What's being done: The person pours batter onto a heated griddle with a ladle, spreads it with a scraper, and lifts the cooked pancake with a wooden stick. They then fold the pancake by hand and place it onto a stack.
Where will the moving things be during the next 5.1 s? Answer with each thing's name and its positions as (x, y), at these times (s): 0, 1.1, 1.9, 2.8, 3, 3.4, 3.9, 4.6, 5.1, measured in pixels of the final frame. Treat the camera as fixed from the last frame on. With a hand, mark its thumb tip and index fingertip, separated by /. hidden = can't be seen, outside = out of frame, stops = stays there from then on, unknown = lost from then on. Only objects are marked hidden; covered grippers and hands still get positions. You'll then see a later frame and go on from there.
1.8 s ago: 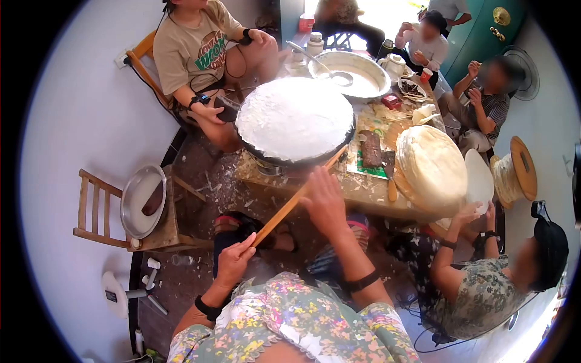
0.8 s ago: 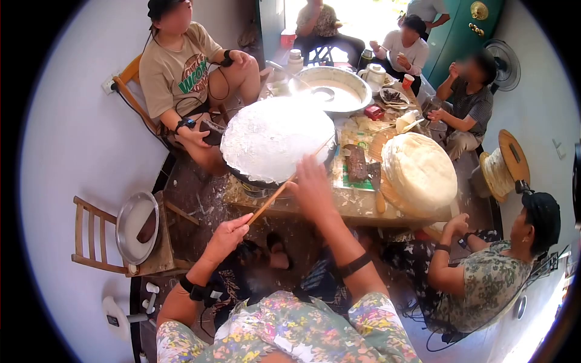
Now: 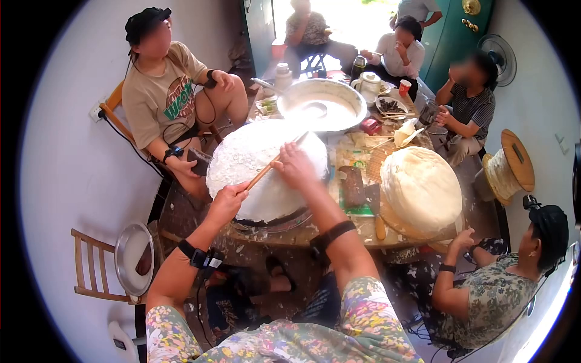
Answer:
long wooden stick: (271, 165) (285, 196) (297, 193) (278, 212) (272, 221) (271, 201) (274, 215) (285, 191) (268, 236)
left hand: (246, 193)/(247, 183) (240, 235)/(245, 219) (246, 222)/(254, 206) (225, 248)/(231, 232) (218, 255)/(223, 239) (231, 236)/(235, 221) (226, 256)/(231, 240) (242, 225)/(246, 211) (225, 281)/(227, 265)
right hand: (271, 162)/(283, 146) (277, 209)/(295, 186) (294, 203)/(308, 186) (268, 228)/(286, 206) (260, 235)/(278, 212) (267, 207)/(282, 188) (266, 231)/(282, 207) (279, 198)/(296, 181) (259, 254)/(275, 229)

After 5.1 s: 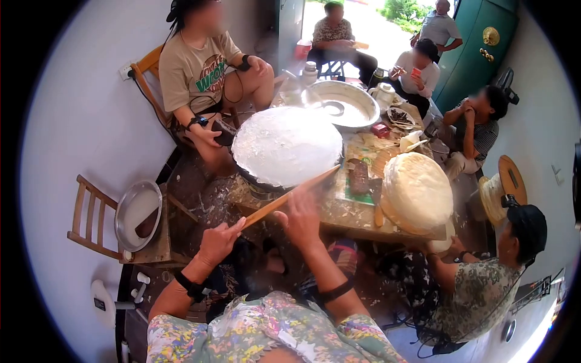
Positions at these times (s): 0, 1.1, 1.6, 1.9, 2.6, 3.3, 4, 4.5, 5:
long wooden stick: (287, 197) (253, 229) (223, 222) (213, 213) (214, 207) (254, 209) (283, 217) (269, 198) (285, 199)
left hand: (238, 234)/(245, 218) (230, 287)/(228, 264) (212, 279)/(208, 259) (205, 264)/(201, 245) (200, 252)/(201, 235) (229, 260)/(232, 240) (251, 262)/(256, 243) (241, 242)/(245, 225) (254, 242)/(259, 224)
right hand: (276, 212)/(293, 192) (254, 235)/(261, 210) (224, 224)/(229, 200) (215, 210)/(219, 190) (214, 199)/(221, 182) (260, 206)/(263, 193) (289, 212)/(296, 198) (271, 191)/(278, 177) (293, 193)/(297, 181)

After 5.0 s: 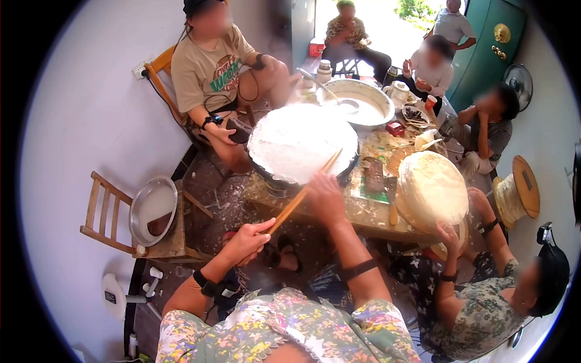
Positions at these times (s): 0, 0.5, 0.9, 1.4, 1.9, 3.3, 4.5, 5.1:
long wooden stick: (300, 196) (304, 213) (292, 199) (302, 210) (304, 185) (312, 196) (318, 178) (323, 156)
left hand: (268, 238)/(273, 220) (264, 252)/(273, 236) (257, 242)/(266, 227) (261, 251)/(272, 236) (269, 219)/(276, 200) (270, 235)/(280, 221) (281, 204)/(294, 196) (294, 180)/(301, 169)
right hand: (307, 190)/(312, 178) (308, 207)/(317, 193) (295, 194)/(302, 184) (304, 204)/(315, 190) (308, 182)/(318, 167) (315, 186)/(328, 175) (325, 165)/(338, 156) (318, 155)/(332, 143)

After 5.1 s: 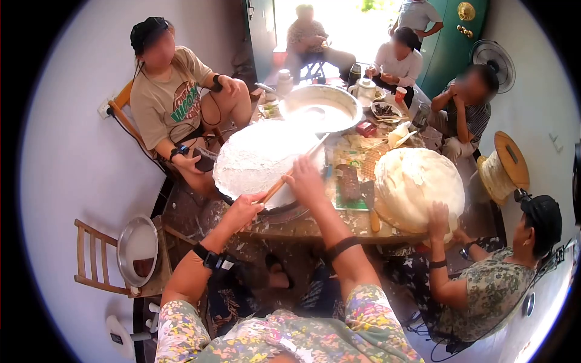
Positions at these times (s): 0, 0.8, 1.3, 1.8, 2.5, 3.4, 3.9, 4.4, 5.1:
long wooden stick: (288, 176) (299, 187) (308, 228) (307, 249) (305, 266) (284, 255) (287, 262) (292, 266) (276, 256)
left hand: (260, 208)/(267, 194) (267, 222)/(275, 206) (260, 287)/(259, 269) (248, 303)/(243, 285) (239, 313)/(233, 299) (236, 311)/(230, 301) (238, 313)/(232, 303) (239, 317)/(234, 308) (235, 312)/(230, 303)
right hand: (283, 175)/(297, 159) (293, 192)/(308, 176) (321, 233)/(326, 217) (379, 213)/(382, 200) (373, 219)/(367, 212) (322, 241)/(317, 243) (334, 235)/(327, 247) (337, 232)/(329, 240) (336, 225)/(330, 233)

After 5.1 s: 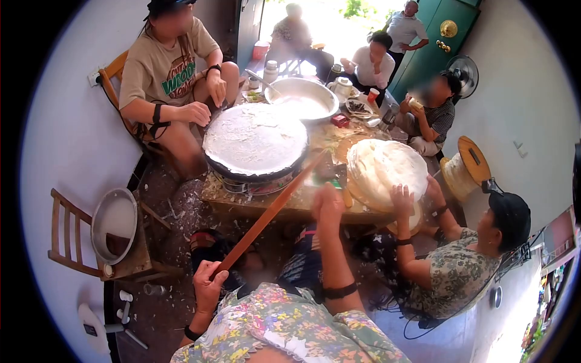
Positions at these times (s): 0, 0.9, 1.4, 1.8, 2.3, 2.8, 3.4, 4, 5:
long wooden stick: (269, 214) (274, 222) (262, 210) (250, 196) (239, 200) (255, 233) (251, 203) (264, 149) (291, 178)
left hand: (228, 272)/(222, 264) (231, 275)/(225, 267) (226, 270)/(221, 264) (220, 267)/(216, 263) (204, 273)/(200, 269) (220, 285)/(221, 274) (224, 260)/(224, 247) (232, 178)/(235, 166) (249, 215)/(258, 207)
right hand: (325, 184)/(319, 192) (315, 190)/(312, 192) (289, 207)/(287, 215) (274, 237)/(272, 239) (308, 196)/(310, 186) (318, 192)/(320, 184) (251, 203)/(252, 175) (263, 151)/(274, 138) (298, 177)/(305, 162)

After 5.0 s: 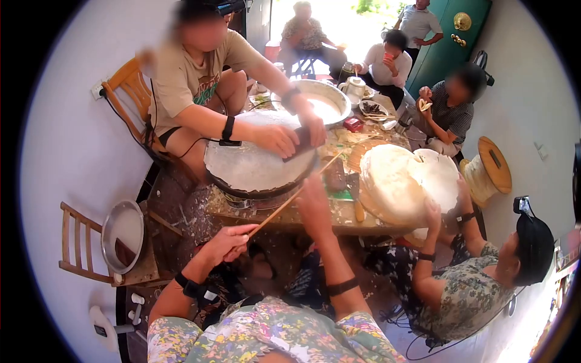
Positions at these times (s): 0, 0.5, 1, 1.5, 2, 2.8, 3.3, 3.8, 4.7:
long wooden stick: (292, 198) (288, 233) (292, 235) (291, 235) (288, 222) (289, 243) (262, 238) (265, 226) (288, 198)
left hand: (246, 239)/(257, 228) (245, 278)/(262, 273) (243, 289)/(256, 277) (244, 286)/(258, 278) (241, 279)/(250, 263) (235, 299)/(238, 296) (231, 300)/(234, 286) (247, 284)/(252, 270) (281, 240)/(282, 228)
right hand: (300, 197)/(307, 179) (330, 183)/(338, 171) (324, 191)/(329, 190) (325, 191)/(322, 191) (309, 209)/(307, 215) (320, 208)/(320, 200) (311, 212)/(313, 204) (266, 218)/(278, 202) (295, 176)/(303, 164)

